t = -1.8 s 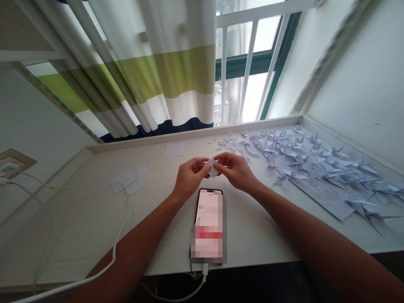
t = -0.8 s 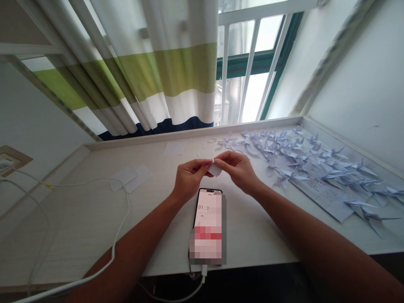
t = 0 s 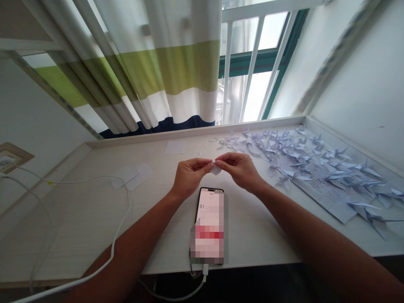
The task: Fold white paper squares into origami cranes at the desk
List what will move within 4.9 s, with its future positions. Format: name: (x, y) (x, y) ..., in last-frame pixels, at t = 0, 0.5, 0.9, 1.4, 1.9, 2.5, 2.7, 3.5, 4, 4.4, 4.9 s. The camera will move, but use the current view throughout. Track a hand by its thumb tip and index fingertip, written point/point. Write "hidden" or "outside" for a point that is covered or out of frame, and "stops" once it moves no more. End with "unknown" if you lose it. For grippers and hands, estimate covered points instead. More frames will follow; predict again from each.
left hand: (216, 165)/(213, 161) (215, 163)/(213, 165) (216, 167)/(216, 163) (210, 166)/(213, 161) (215, 169)/(216, 159) (215, 169)/(216, 158) (215, 170)/(216, 160) (216, 167)/(213, 171) (214, 165)/(214, 169) (213, 162)/(213, 161) (209, 160)/(209, 160)
right hand: (214, 163)/(215, 162) (212, 162)/(214, 166) (214, 163)/(216, 167) (212, 174)/(208, 174) (212, 171)/(212, 173) (214, 165)/(215, 169) (214, 165)/(216, 170) (209, 173)/(212, 168) (213, 165)/(213, 169) (216, 163)/(213, 163) (210, 162)/(211, 163)

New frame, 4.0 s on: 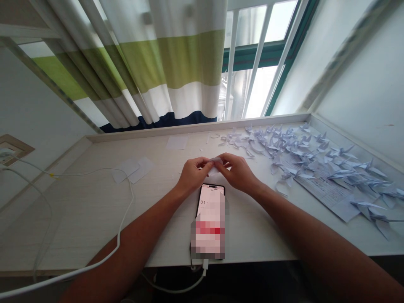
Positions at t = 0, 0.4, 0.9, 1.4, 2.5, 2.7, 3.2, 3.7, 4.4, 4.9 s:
partly folded white paper crane: (214, 165) (214, 163) (212, 163) (211, 161) (210, 166) (208, 167) stops
left hand: (216, 161)/(215, 165) (215, 159)/(215, 158) (210, 157)/(211, 156) (209, 156)/(207, 156) (204, 164)/(207, 163) (206, 165)/(208, 164) (208, 167)/(213, 165) (206, 171)/(206, 172) (202, 171)/(203, 172) (204, 171)/(207, 173)
right hand: (214, 162)/(214, 165) (218, 159)/(215, 160) (212, 158)/(213, 159) (206, 163)/(213, 160) (223, 164)/(215, 160) (216, 173)/(212, 170) (216, 168)/(212, 170) (217, 170)/(209, 172) (214, 171)/(208, 171) (213, 169)/(208, 172)

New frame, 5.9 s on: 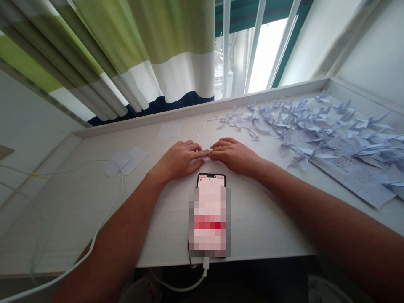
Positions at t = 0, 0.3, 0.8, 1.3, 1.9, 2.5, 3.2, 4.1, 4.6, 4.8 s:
left hand: (202, 161)/(208, 155) (204, 161)/(205, 157) (202, 159)/(201, 161) (202, 158)/(204, 159) (197, 157)/(203, 153) (207, 158)/(206, 150) (202, 155)/(204, 155) (199, 158)/(203, 159) stops
right hand: (218, 156)/(208, 160) (218, 156)/(208, 159) (214, 157)/(205, 155) (210, 155)/(205, 156) (212, 155)/(209, 154) (212, 155)/(209, 154) (212, 155)/(209, 153) (211, 154)/(206, 152) (209, 153)/(208, 155) (209, 154)/(207, 150)

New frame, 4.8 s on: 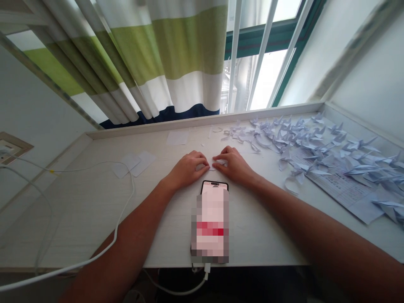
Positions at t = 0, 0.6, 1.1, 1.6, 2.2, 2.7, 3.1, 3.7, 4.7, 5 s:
partly folded white paper crane: (212, 167) (212, 163) (215, 159) (215, 160) (213, 159) (214, 158) (216, 156) (213, 162) (217, 150) (217, 149)
left hand: (209, 167)/(209, 169) (212, 164)/(209, 164) (214, 163)/(212, 159) (208, 160)/(209, 160) (205, 153)/(205, 162) (211, 155)/(209, 161) (198, 144)/(202, 154) (212, 154)/(207, 163) (220, 158)/(221, 162) (223, 159)/(221, 160)
right hand: (213, 163)/(211, 159) (215, 162)/(217, 165) (219, 156)/(218, 158) (218, 156)/(218, 159) (216, 156)/(217, 159) (216, 155)/(217, 158) (218, 153)/(218, 158) (216, 159)/(215, 162) (220, 147)/(221, 157) (221, 145)/(221, 156)

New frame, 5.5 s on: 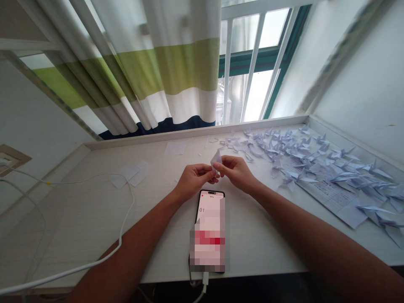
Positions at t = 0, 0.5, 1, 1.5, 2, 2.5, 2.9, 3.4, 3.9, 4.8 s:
left hand: (219, 172)/(218, 171) (223, 175)/(222, 182) (210, 168)/(212, 170) (215, 166)/(213, 167) (214, 164)/(209, 165) (216, 163)/(213, 165) (213, 161)/(211, 163) (213, 161)/(209, 165) stops
right hand: (212, 163)/(216, 171) (214, 159)/(223, 174) (216, 154)/(216, 152) (214, 163)/(217, 151) (216, 164)/(208, 161) (213, 163)/(212, 157) (217, 162)/(208, 157) (211, 164)/(214, 170) (214, 164)/(212, 161) (210, 166)/(219, 163)

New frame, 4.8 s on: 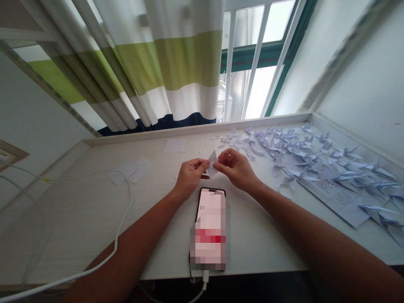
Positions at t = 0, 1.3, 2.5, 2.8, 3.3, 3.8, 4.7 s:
left hand: (214, 160)/(212, 164) (207, 165)/(210, 165) (217, 174)/(212, 160) (209, 172)/(212, 165) (206, 173)/(215, 176) (205, 175)/(216, 174) (204, 174)/(215, 172)
right hand: (211, 164)/(220, 161) (215, 170)/(209, 173) (214, 160)/(217, 163) (212, 167)/(214, 168) (217, 165)/(215, 159) (218, 170)/(209, 170) (221, 167)/(212, 171)

